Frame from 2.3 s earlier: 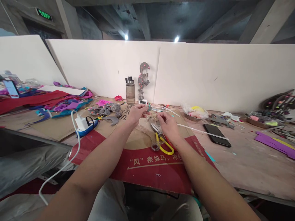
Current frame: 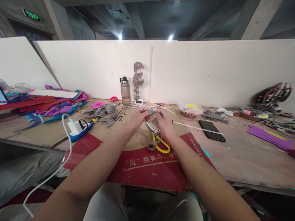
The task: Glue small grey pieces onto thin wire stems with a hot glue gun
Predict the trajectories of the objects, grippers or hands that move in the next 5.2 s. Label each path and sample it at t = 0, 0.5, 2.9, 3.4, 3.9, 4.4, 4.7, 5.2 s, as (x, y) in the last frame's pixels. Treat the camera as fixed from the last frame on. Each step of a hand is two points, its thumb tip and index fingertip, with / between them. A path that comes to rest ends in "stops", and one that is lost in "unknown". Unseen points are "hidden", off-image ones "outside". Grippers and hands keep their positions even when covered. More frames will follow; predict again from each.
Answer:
blue hot glue gun: hidden hidden (166, 111) (158, 103) (156, 106) stops
small grey-teal piece on a thin wire stem: (152, 112) (154, 113) (141, 102) stops
left hand: (153, 113)/(152, 114) (154, 114)/(155, 113) (141, 103)/(140, 105) stops
right hand: (155, 113)/(153, 113) (157, 112)/(157, 114) (164, 117)/(164, 117) (156, 112)/(158, 107) (155, 114)/(157, 106) stops

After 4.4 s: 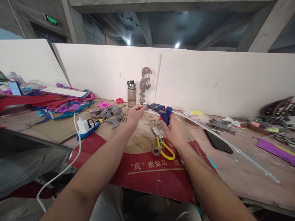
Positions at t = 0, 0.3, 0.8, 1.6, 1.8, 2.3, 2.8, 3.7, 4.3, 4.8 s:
blue hot glue gun: (163, 112) (163, 111) (163, 112) (171, 121) (173, 123) (177, 128) hidden hidden hidden hidden
small grey-teal piece on a thin wire stem: (147, 107) (147, 107) (148, 107) (146, 106) (149, 107) (156, 113) (158, 115) stops
left hand: (148, 107)/(146, 109) (148, 107)/(146, 109) (149, 107)/(146, 110) (146, 106)/(144, 108) (149, 108)/(147, 109) (156, 114)/(156, 114) (159, 115)/(158, 117) (161, 117)/(158, 118) (161, 118)/(162, 118) (157, 117)/(157, 118)

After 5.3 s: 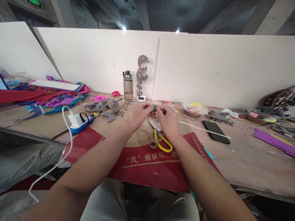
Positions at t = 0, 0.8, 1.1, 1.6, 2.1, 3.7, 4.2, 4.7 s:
blue hot glue gun: hidden hidden hidden hidden hidden (170, 99) (164, 102) (162, 103)
small grey-teal piece on a thin wire stem: (155, 108) (155, 109) (154, 108) (156, 110) (155, 109) (143, 98) (143, 98) (145, 100)
left hand: (155, 108)/(154, 110) (156, 110)/(154, 111) (155, 108)/(152, 109) (156, 107)/(157, 111) (154, 108)/(154, 110) (144, 98)/(142, 101) (144, 99)/(141, 102) (146, 101)/(143, 103)
right hand: (158, 109)/(156, 112) (159, 108)/(157, 114) (158, 110)/(159, 110) (160, 108)/(160, 111) (159, 110)/(160, 109) (167, 108)/(170, 107) (162, 110)/(165, 102) (161, 111)/(163, 104)

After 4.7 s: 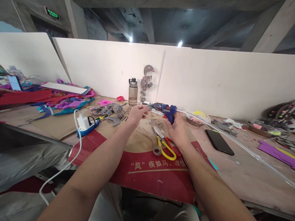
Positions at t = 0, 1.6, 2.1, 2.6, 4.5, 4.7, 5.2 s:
blue hot glue gun: (167, 110) hidden hidden (170, 110) hidden hidden (183, 128)
small grey-teal piece on a thin wire stem: (150, 107) (148, 105) (153, 108) (150, 107) (154, 108) (157, 111) (161, 115)
left hand: (152, 108)/(149, 110) (150, 105)/(147, 108) (154, 109)/(151, 111) (152, 107)/(148, 110) (155, 112)/(151, 112) (158, 114)/(154, 114) (162, 118)/(160, 116)

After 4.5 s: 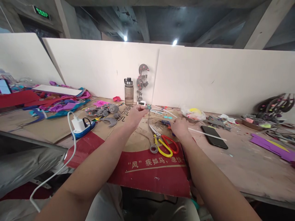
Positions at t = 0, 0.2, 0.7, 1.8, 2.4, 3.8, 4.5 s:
small grey-teal piece on a thin wire stem: (149, 107) (153, 110) (156, 114) (157, 114) (157, 115) (159, 116) (157, 118)
left hand: (150, 110)/(146, 111) (153, 113)/(150, 113) (158, 117)/(156, 115) (161, 116)/(159, 116) (159, 115)/(156, 116) (159, 119)/(159, 120) (156, 120)/(156, 120)

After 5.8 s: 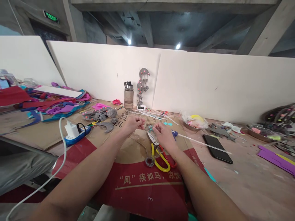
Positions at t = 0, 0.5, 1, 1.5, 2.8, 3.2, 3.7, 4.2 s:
small grey-teal piece on a thin wire stem: (150, 129) (140, 136) (132, 143) (148, 127) (152, 126) stops
left hand: (145, 122)/(145, 122) (143, 121)/(141, 120) (139, 119)/(136, 119) (139, 116)/(134, 117) (145, 126)/(144, 125) (147, 122)/(143, 122) (146, 122)/(144, 121) (148, 121)/(145, 120)
right hand: (154, 128)/(154, 130) (145, 137)/(144, 137) (138, 145)/(136, 145) (151, 127)/(151, 129) (154, 125)/(156, 128) stops

